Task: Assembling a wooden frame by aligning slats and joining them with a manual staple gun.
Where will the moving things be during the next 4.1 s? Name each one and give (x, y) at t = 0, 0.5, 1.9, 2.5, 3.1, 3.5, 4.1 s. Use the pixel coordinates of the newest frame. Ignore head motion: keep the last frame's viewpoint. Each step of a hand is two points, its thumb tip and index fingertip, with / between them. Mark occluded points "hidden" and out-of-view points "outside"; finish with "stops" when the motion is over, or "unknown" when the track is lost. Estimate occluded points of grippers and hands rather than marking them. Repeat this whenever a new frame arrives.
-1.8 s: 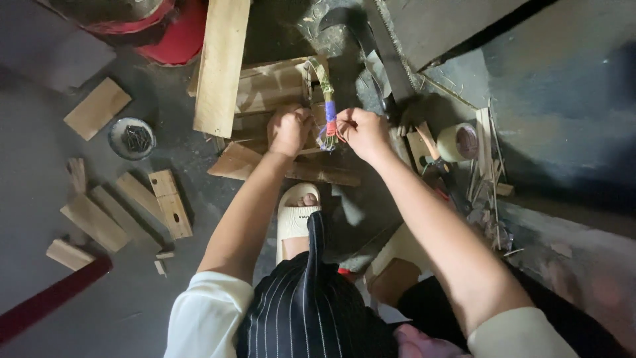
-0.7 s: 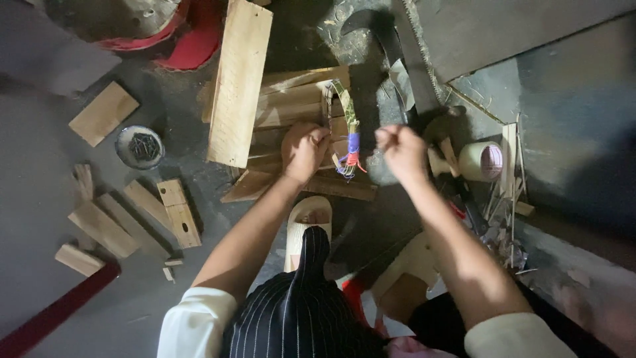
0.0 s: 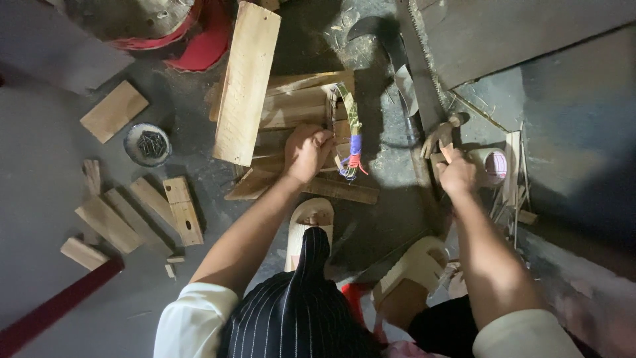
claw hammer with wooden handle: (444, 147) (452, 147) (372, 148) (376, 148) (375, 146) (378, 139) (392, 140)
left hand: (341, 135)/(334, 131) (335, 137)/(332, 131) (334, 139)/(330, 134) (304, 146)/(304, 138) (311, 141)/(319, 138) (304, 142)/(315, 136) (298, 157)/(315, 145)
right hand: (438, 164)/(451, 151) (457, 162)/(460, 158) (377, 161)/(383, 164) (379, 162)/(383, 160) (378, 160)/(385, 162) (376, 151)/(375, 146) (389, 158)/(390, 151)

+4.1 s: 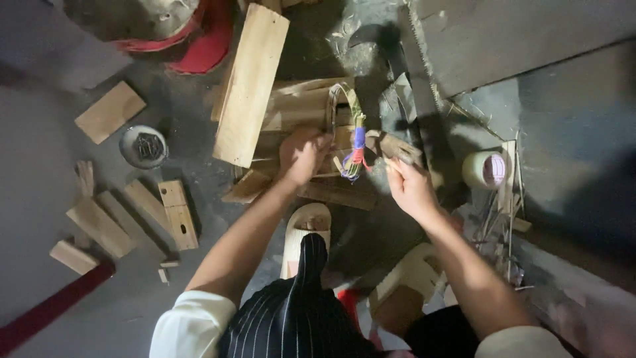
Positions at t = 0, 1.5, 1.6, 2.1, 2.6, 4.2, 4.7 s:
claw hammer with wooden handle: (391, 150) (409, 164) (409, 164) (409, 164) (408, 162) (383, 151) (388, 148)
left hand: (295, 164)/(312, 152) (328, 147)/(327, 142) (329, 148)/(326, 142) (333, 147)/(325, 141) (330, 152)/(325, 140) (349, 144)/(337, 132) (340, 147)/(336, 142)
right hand: (388, 168)/(388, 161) (349, 182)/(353, 154) (347, 177)/(346, 170) (346, 184)/(348, 178) (401, 184)/(417, 166) (380, 168)/(382, 166) (386, 173)/(386, 176)

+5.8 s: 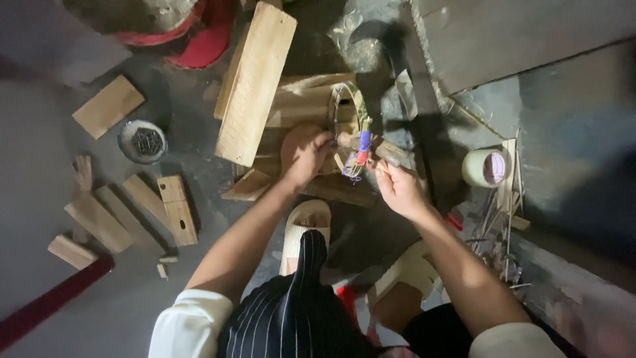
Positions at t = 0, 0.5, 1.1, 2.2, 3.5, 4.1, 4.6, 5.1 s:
left hand: (332, 139)/(336, 133) (331, 142)/(333, 137) (336, 145)/(334, 134) (331, 145)/(330, 135) (336, 140)/(333, 134) (337, 137)/(337, 137) (319, 157)/(330, 145) (345, 139)/(341, 130)
right hand: (378, 171)/(378, 170) (378, 168)/(378, 174) (380, 171)/(377, 169) (374, 171)/(380, 175) (379, 166)/(383, 163) (377, 160)/(381, 162) (383, 161)/(385, 161) (385, 158)/(385, 159)

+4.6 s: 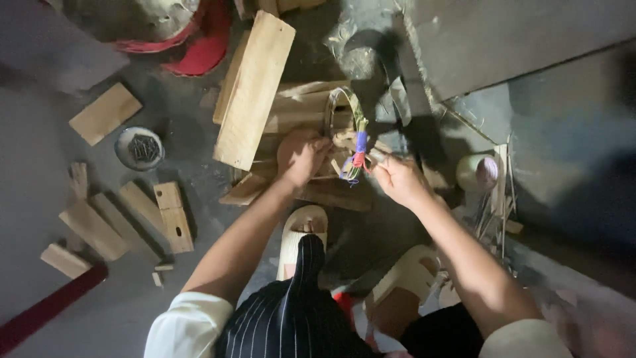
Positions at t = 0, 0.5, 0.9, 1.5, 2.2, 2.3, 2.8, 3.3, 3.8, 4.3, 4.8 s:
claw hammer with wooden handle: (372, 151) (379, 146) (380, 152) (393, 153) (377, 143) (374, 147) (378, 138) (374, 143) (378, 153) (404, 145) (404, 179)
left hand: (313, 159)/(324, 147) (338, 141)/(335, 133) (319, 144)/(324, 138) (331, 146)/(330, 143) (330, 142)/(327, 139) (330, 144)/(328, 140) (315, 152)/(317, 135) (333, 148)/(324, 141) (345, 136)/(338, 136) (338, 139)/(333, 132) (321, 176)/(320, 164)
right hand: (375, 162)/(377, 163) (377, 160)/(378, 161) (372, 162)/(372, 157) (389, 174)/(390, 167) (376, 163)/(377, 166) (374, 164)/(379, 166) (374, 159)/(380, 168) (373, 162)/(374, 161) (368, 163)/(370, 164) (404, 168)/(407, 162) (406, 194)/(415, 186)

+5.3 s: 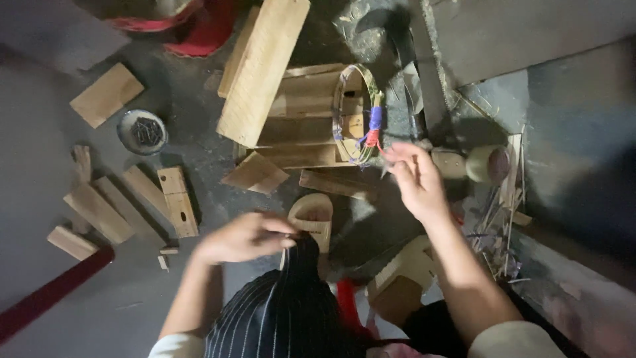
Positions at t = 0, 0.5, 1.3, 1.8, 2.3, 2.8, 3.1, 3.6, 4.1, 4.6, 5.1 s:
wooden slat frame: (283, 102) (283, 105) (288, 111) (288, 111) (296, 115) (295, 112) (298, 108) (299, 114) (301, 113) (303, 116) (297, 100)
bamboo hoop tied with purple and red string: (360, 114) (359, 121) (358, 134) (363, 130) (363, 137) (362, 130) (360, 126) (362, 142) (362, 144) (362, 150) (360, 125)
left hand: (288, 241)/(298, 238) (234, 123)/(229, 118) (251, 149)/(237, 137) (250, 160)/(239, 157) (229, 142)/(237, 143) (241, 160)/(249, 170) (258, 162)/(258, 157) (260, 155)/(246, 152) (260, 150)/(249, 141) (263, 148)/(250, 139) (254, 129)/(243, 124)
right hand: (396, 164)/(398, 145) (351, 165)/(356, 160) (341, 177)/(340, 176) (349, 173)/(343, 167) (347, 171)/(341, 164) (347, 168)/(341, 162) (345, 164)/(338, 157) (343, 169)/(338, 163) (344, 169)/(337, 164) (343, 169)/(338, 168) (338, 152)/(335, 152)

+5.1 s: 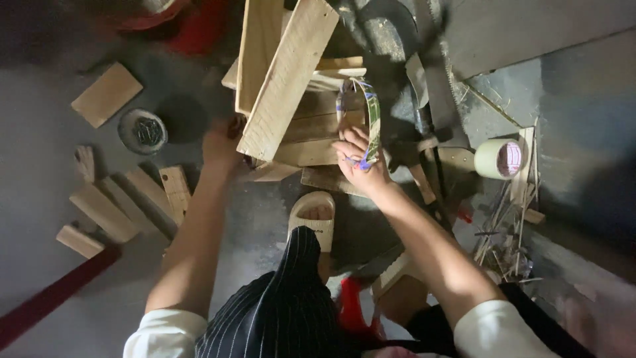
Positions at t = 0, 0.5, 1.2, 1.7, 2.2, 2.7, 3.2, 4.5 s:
left hand: (250, 128)/(240, 123) (253, 125)/(235, 110) (245, 134)/(240, 131) (247, 134)/(239, 128) (244, 135)/(241, 133) (147, 158)/(145, 156) (154, 147)/(150, 146) (144, 151)/(143, 142)

